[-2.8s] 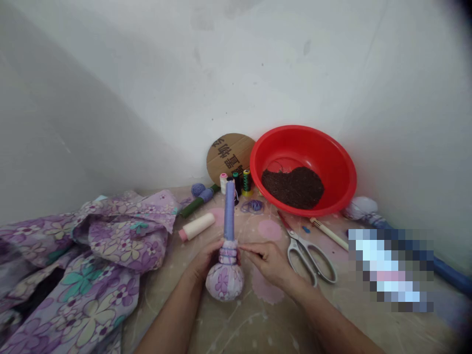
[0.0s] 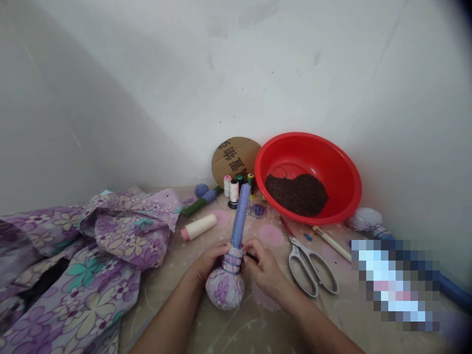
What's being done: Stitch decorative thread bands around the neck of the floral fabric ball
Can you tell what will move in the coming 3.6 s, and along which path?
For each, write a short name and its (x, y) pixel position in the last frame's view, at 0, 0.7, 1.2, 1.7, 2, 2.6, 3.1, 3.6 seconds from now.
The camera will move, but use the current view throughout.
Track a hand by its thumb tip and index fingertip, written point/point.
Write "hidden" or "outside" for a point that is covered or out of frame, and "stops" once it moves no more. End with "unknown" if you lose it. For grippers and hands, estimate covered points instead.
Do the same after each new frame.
sewing needle with thread: (243, 252) (242, 246) (242, 247) (257, 242) (273, 249) (252, 247) (243, 248) (242, 249)
right hand: (245, 259)/(243, 255) (246, 250)/(242, 252) (247, 246)/(242, 251) (261, 239)/(259, 248) (285, 260)/(281, 267) (254, 254)/(253, 256) (246, 251)/(240, 253) (246, 254)/(237, 250)

